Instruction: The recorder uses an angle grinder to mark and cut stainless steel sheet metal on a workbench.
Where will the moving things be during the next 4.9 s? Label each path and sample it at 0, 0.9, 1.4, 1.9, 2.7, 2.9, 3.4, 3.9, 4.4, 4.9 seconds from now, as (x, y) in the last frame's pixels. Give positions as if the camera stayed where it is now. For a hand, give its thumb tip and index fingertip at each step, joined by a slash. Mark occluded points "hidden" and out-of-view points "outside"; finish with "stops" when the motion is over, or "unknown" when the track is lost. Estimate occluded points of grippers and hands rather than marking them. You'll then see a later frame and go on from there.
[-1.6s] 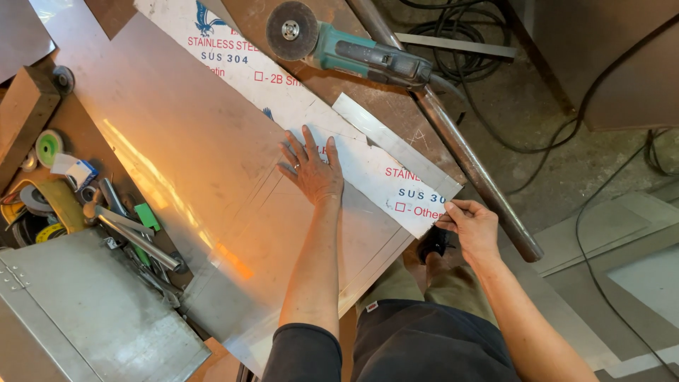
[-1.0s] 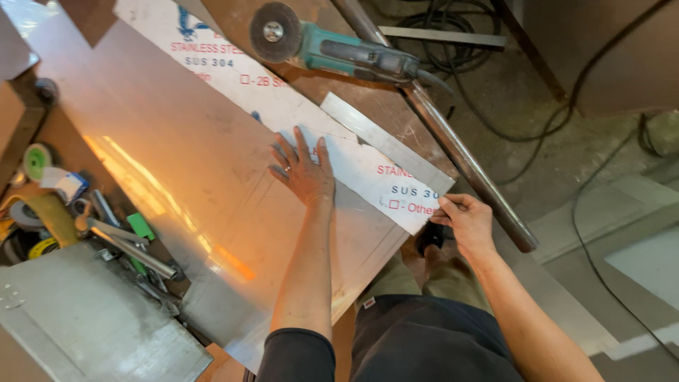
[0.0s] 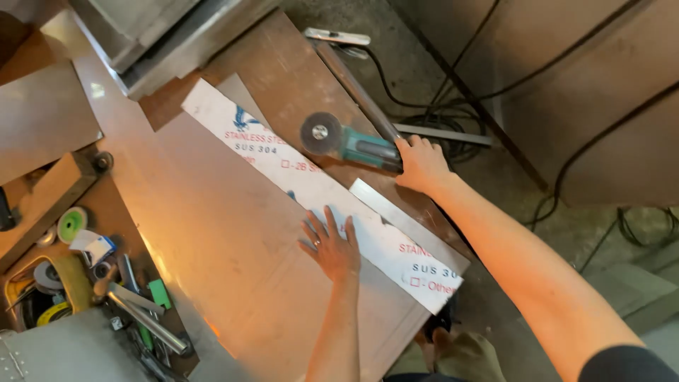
teal angle grinder: (361, 149) (554, 302) (626, 378) (621, 327) (571, 301) (568, 297) (557, 299) (555, 297) (544, 289) (492, 255)
left hand: (351, 221)/(325, 208) (592, 325)/(572, 312) outside (427, 286)/(387, 257) (412, 296)/(384, 225) stops
right hand: (397, 176)/(399, 138) (563, 356)/(589, 326) outside (616, 373)/(622, 361) (595, 350)/(623, 318) (592, 344)/(626, 316) (592, 348)/(621, 317) (590, 343)/(619, 315) (583, 335)/(611, 307) (526, 298)/(549, 267)

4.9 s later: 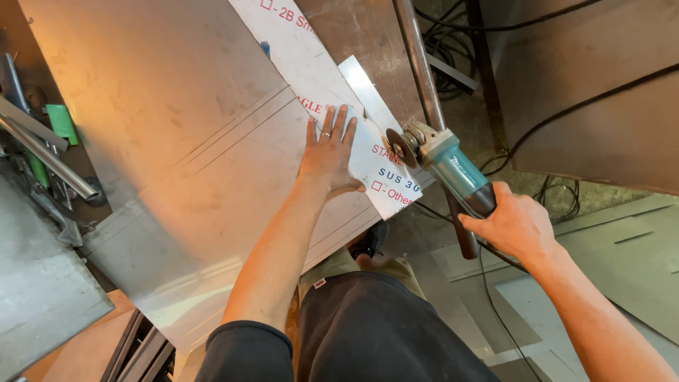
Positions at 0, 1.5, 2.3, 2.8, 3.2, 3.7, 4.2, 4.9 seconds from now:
teal angle grinder: (454, 170) (431, 128) (494, 215) (470, 183) (421, 122) (384, 68) outside outside
right hand: (464, 220)/(494, 199) (439, 181)/(471, 161) (497, 261)/(524, 243) (475, 234)/(505, 216) (435, 179)/(467, 161) (402, 133)/(434, 113) (419, 10)/(414, 30) (395, 38)/(412, 2)

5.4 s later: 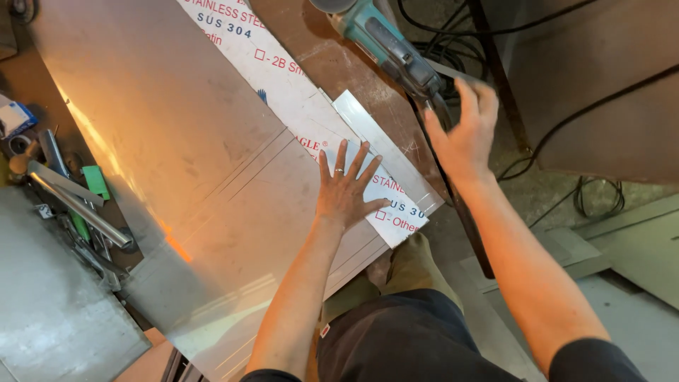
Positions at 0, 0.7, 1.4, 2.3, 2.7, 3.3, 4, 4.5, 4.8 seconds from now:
steel strip with white printed film: (296, 99) (295, 98) (290, 94) stops
left hand: (390, 207)/(379, 155) (388, 206)/(370, 155) (339, 164)/(294, 140) (334, 162)/(291, 142) (336, 161)/(292, 140) (368, 204)/(348, 147) (368, 227)/(383, 167) (329, 125)/(284, 93) (316, 81)/(250, 77)
right hand: (429, 114)/(459, 80) (411, 236)/(408, 236) (419, 231)/(416, 230) (422, 224)/(420, 223) (421, 223)/(419, 224) (421, 223)/(418, 224) (423, 221)/(420, 221) (380, 242)/(423, 209) (381, 245)/(423, 211)

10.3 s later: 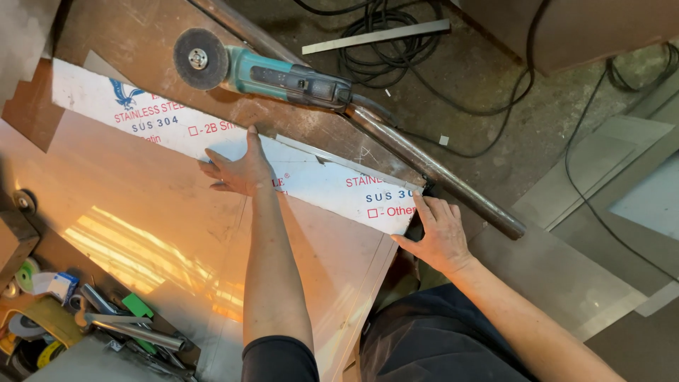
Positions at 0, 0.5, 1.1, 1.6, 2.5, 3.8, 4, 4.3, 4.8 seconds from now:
teal angle grinder: (263, 76) (263, 76) (309, 107) (544, 278) (547, 206) (504, 186) (486, 178) (444, 166) (375, 143)
steel strip with white printed film: (240, 152) (248, 138) stops
left hand: (254, 128)/(203, 153) (343, 194)/(300, 181) (350, 159)/(335, 152) (575, 279)/(569, 268) (378, 215)/(322, 158) (382, 223)/(324, 161) (381, 222)/(324, 161) stops
right hand: (396, 237)/(416, 192) (368, 192)/(385, 142) (373, 146)/(378, 116) (578, 301)/(534, 280) (566, 241)/(589, 206) (560, 215)/(575, 167) (543, 206)/(561, 160) (500, 192)/(520, 150) (432, 168)/(452, 132)

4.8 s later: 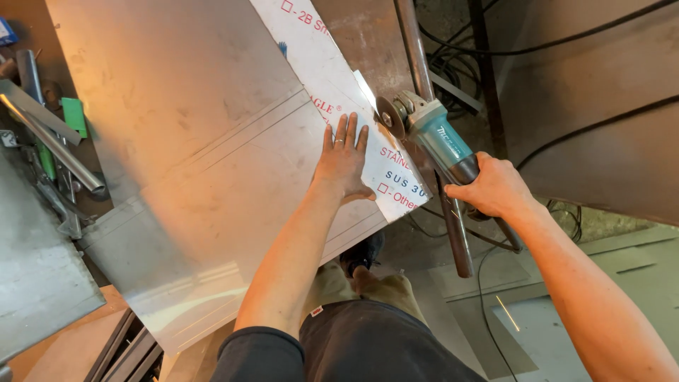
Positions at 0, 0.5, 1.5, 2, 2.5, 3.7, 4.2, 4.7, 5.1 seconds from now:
teal angle grinder: (439, 138) (418, 100) (446, 154) (484, 215) (474, 198) (439, 137) (489, 221) (474, 117) outside
left hand: (369, 203)/(362, 125) (369, 202)/(363, 125) (368, 202)/(362, 124) (369, 202)/(361, 122) (369, 201)/(361, 121) (370, 200)/(362, 122) (368, 200)/(361, 120) (383, 185)/(359, 117) (388, 183)/(355, 129)
right hand: (448, 191)/(477, 177) (426, 152)/(449, 136) (455, 206)/(484, 190) (493, 264)/(519, 249) (485, 247)/(510, 232) (447, 186)/(474, 171) (498, 272)/(525, 257) (482, 164)/(483, 159) outside/(391, 14)

